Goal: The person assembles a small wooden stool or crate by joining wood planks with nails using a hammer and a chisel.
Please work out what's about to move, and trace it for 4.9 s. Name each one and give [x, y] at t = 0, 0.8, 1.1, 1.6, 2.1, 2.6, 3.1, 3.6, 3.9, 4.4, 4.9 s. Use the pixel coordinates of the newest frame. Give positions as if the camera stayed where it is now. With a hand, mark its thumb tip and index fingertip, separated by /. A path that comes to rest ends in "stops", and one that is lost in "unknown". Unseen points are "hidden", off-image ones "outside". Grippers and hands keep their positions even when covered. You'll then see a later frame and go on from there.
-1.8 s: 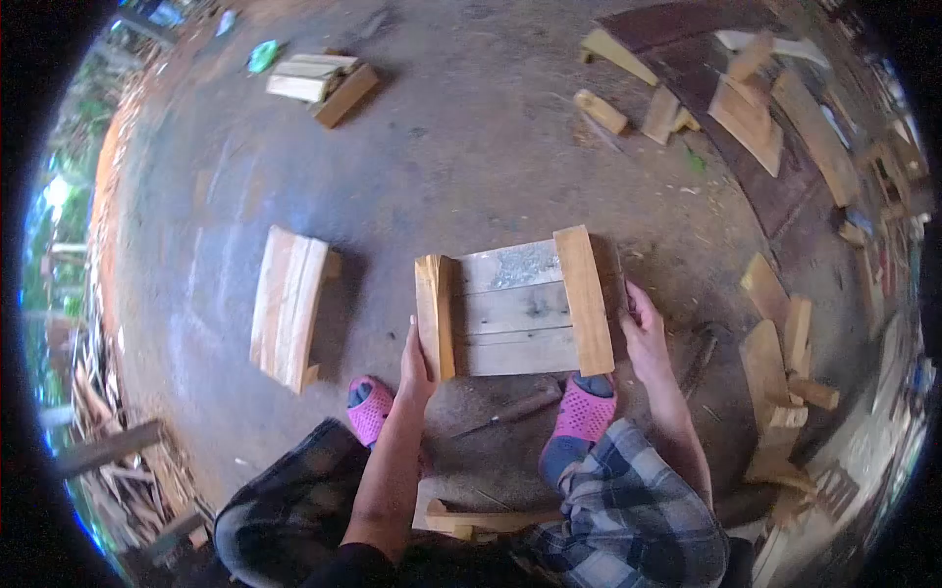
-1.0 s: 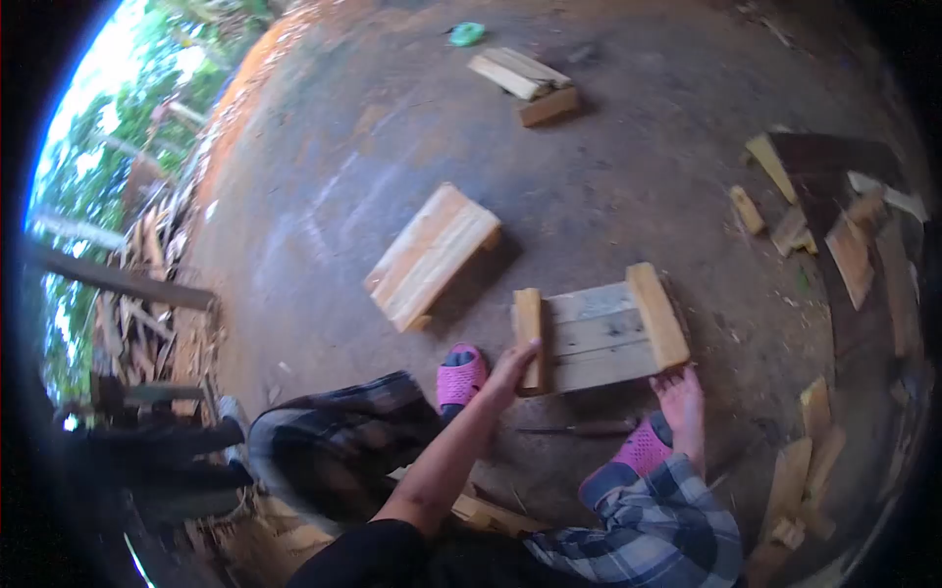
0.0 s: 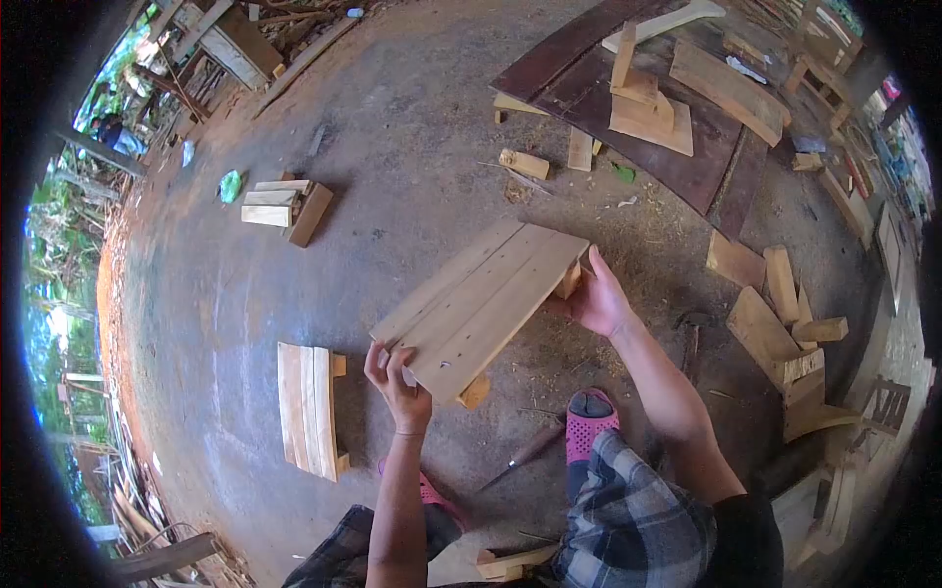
small wooden plank stool: [480, 306] [486, 325] stops
claw hammer: [692, 347] [692, 347] [692, 347] [692, 347] [690, 355] [655, 350] [633, 345] [631, 351] stops
left hand: [425, 367]/[404, 349] [412, 377]/[412, 369] [434, 388]/[427, 383] [449, 399]/[440, 397] [454, 400]/[443, 400] [454, 398]/[445, 402] [444, 402]/[444, 406] [438, 403]/[441, 408] stops
right hand: [590, 247]/[556, 254] [569, 311]/[572, 316] [567, 313]/[570, 312] [661, 355]/[668, 348] [680, 357]/[697, 355] [655, 361]/[655, 359] [629, 356]/[630, 354] [624, 359]/[627, 362] stops

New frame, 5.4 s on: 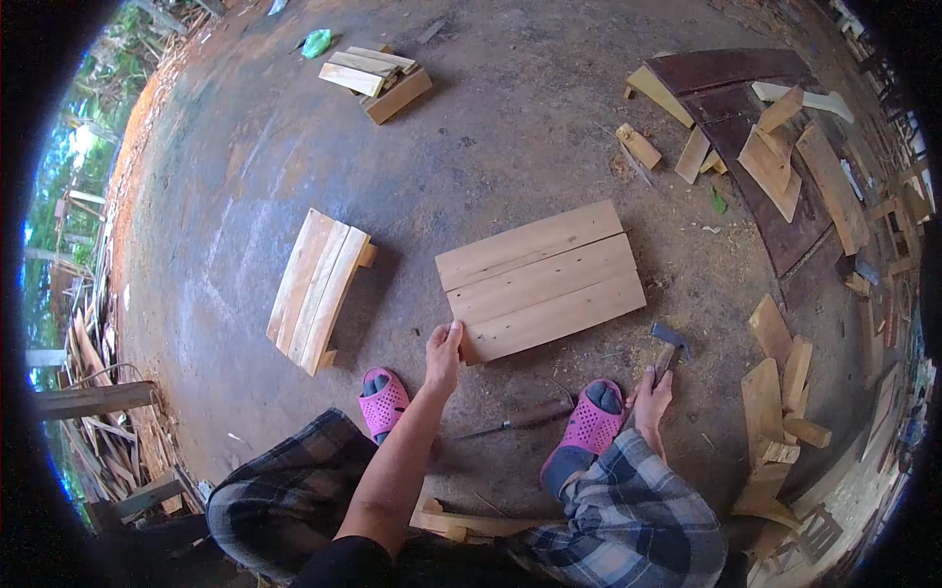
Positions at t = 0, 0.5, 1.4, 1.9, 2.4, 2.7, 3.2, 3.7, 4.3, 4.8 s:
left hand: [456, 320]/[463, 329] [463, 323]/[445, 316] [558, 345]/[540, 296] [513, 368]/[502, 319] [493, 361]/[481, 311] [494, 362]/[482, 311] [493, 361]/[483, 308] [514, 362]/[503, 312] [596, 331]/[624, 295] [623, 317]/[622, 268]

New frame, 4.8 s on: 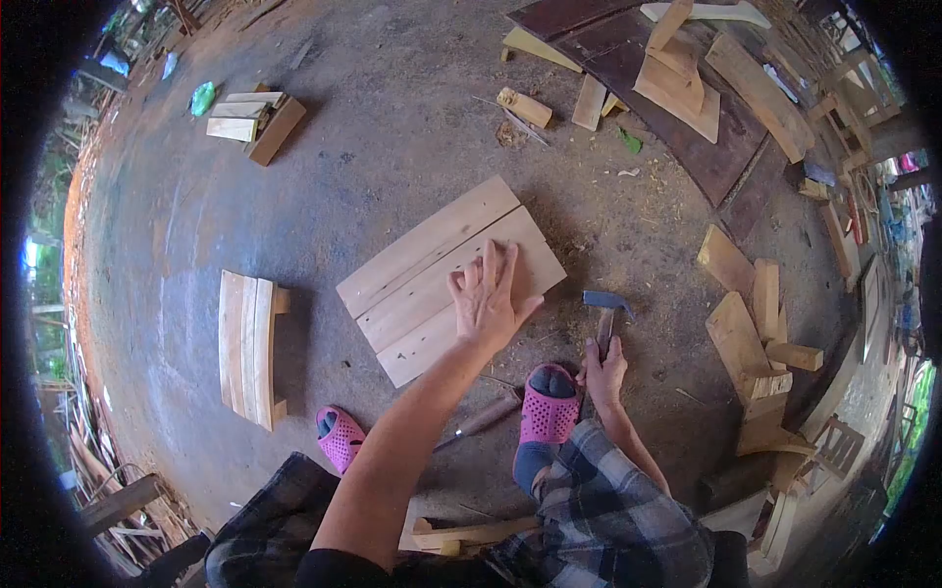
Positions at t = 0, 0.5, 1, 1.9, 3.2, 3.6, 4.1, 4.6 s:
claw hammer: [603, 332] [602, 333] [591, 344] [472, 356] [585, 311] stops
wooden-handled chisel: [474, 426] [474, 426] [474, 426] [474, 426] [416, 315] [473, 340] [466, 355] [455, 343]
left hand: [539, 299]/[522, 247] [515, 321]/[494, 271] [447, 389]/[420, 350] [411, 353]/[408, 341] [429, 314]/[412, 312] [494, 348]/[481, 321] [498, 359]/[469, 343] [474, 348]/[450, 339]
right hand: [590, 341]/[597, 348] [590, 340]/[597, 348] [579, 353]/[588, 362] [462, 366]/[470, 338] [566, 313]/[577, 297] [566, 312]/[580, 290] [562, 311]/[577, 291] [566, 305]/[583, 281]

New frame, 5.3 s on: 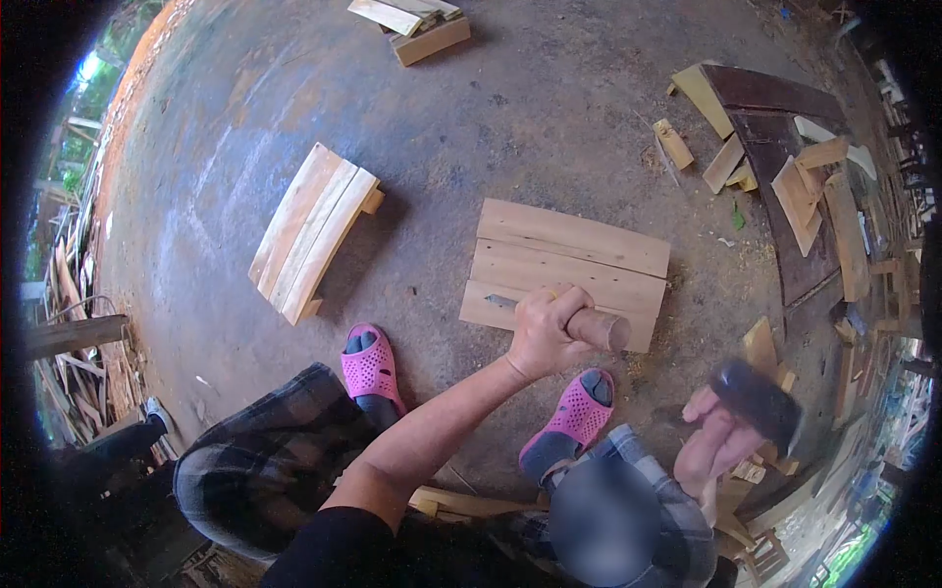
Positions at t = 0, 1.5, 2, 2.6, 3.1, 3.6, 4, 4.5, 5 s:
small wooden plank stool: [567, 270] [567, 270] [567, 270] [567, 270] [539, 303] [535, 307] [534, 307] [507, 311] [493, 315]
claw hammer: [732, 416] [708, 362] [670, 351] [676, 301] [637, 311] [636, 328] [636, 326] [588, 390] [602, 406]
wooden-handled chisel: [559, 316] [556, 315] [544, 310] [541, 326] [423, 255] [442, 291] [436, 279] [448, 219] [550, 283]
left hand: [597, 333]/[583, 312] [597, 335]/[593, 312] [580, 323]/[580, 303] [578, 349]/[577, 330] [454, 228]/[438, 235] [460, 294]/[437, 275] [455, 287]/[442, 283] [467, 230]/[452, 225] [593, 304]/[596, 282]
right hand: [708, 394]/[716, 375] [694, 357]/[698, 340] [658, 349]/[663, 345] [664, 291]/[674, 278] [623, 309]/[637, 290] [619, 328]/[646, 310] [619, 325]/[644, 308] [570, 394]/[589, 373] [585, 412]/[602, 399]

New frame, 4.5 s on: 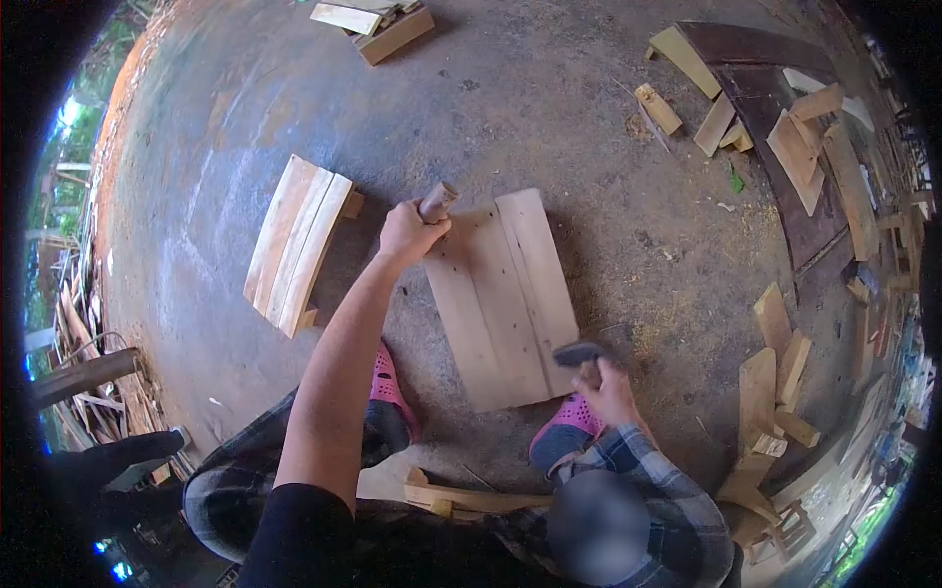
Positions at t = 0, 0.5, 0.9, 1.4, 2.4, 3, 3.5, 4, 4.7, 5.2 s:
small wooden plank stool: [500, 301] [464, 304] stops
claw hammer: [592, 376] [609, 391] [613, 385] [617, 373] [637, 338] [666, 347] [635, 309] [654, 272] [636, 272] [627, 275]
wooden-handled chisel: [424, 215] [531, 271] [526, 257] [508, 244] [474, 258] [474, 257] [480, 241] [480, 240] [475, 236] [472, 239]
left hand: [446, 223]/[432, 219] [582, 288]/[581, 265] [570, 273]/[572, 249] [552, 255]/[543, 231] [530, 266]/[519, 244] [532, 267]/[518, 251] [530, 255]/[524, 233] [532, 251]/[524, 234] [528, 247]/[521, 228] [521, 251]/[519, 231]
right hand: [573, 383]/[592, 358] [591, 399]/[608, 384] [591, 386]/[604, 377] [601, 372]/[607, 370] [627, 323]/[628, 336] [653, 331]/[626, 326] [637, 292]/[633, 303] [650, 259]/[645, 275] [636, 260]/[634, 282] [618, 257]/[620, 265]

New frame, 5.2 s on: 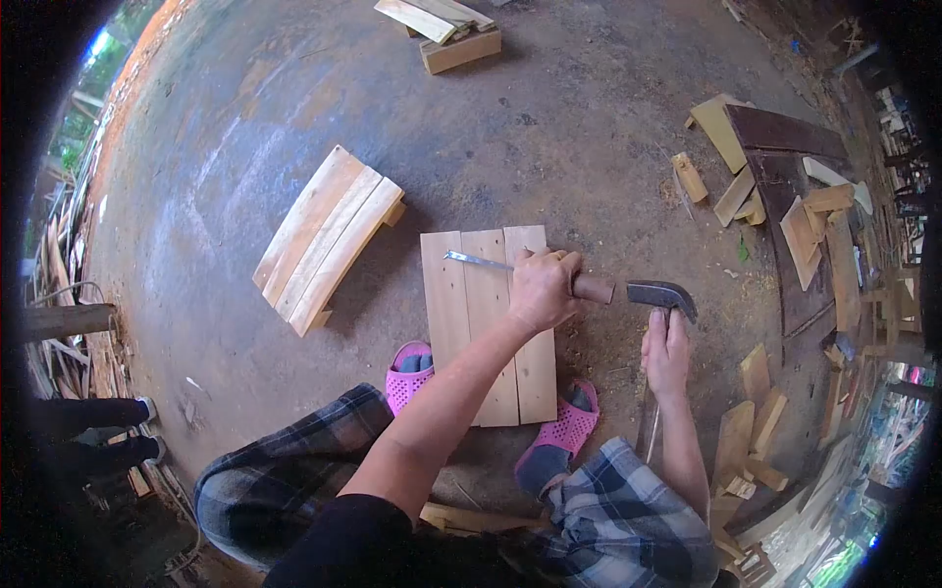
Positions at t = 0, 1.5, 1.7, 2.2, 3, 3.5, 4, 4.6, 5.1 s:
small wooden plank stool: [489, 323] [489, 323] [489, 323] [489, 323] [506, 324] [500, 331] [583, 312] [578, 319] [569, 317]
claw hammer: [659, 328] [653, 317] [655, 323] [647, 377] [647, 397] [654, 388] [736, 353] [536, 352] [526, 341]
wooden-handled chisel: [533, 275] [530, 269] [533, 268] [592, 217] [664, 268] stops
left hand: [570, 293]/[572, 274] [568, 291]/[546, 245] [567, 285]/[545, 234] [618, 229]/[596, 200] [520, 239]/[500, 215] [480, 245]/[448, 245] [489, 271]/[472, 293] [484, 329]/[495, 325] [486, 329]/[497, 330]
right hand: [656, 312]/[653, 318] [641, 300]/[648, 302] [645, 302]/[653, 299] [659, 339]/[653, 350] [642, 384]/[635, 382] [652, 377]/[643, 379] [733, 326]/[723, 317] [520, 342]/[533, 333] [516, 346]/[533, 335]

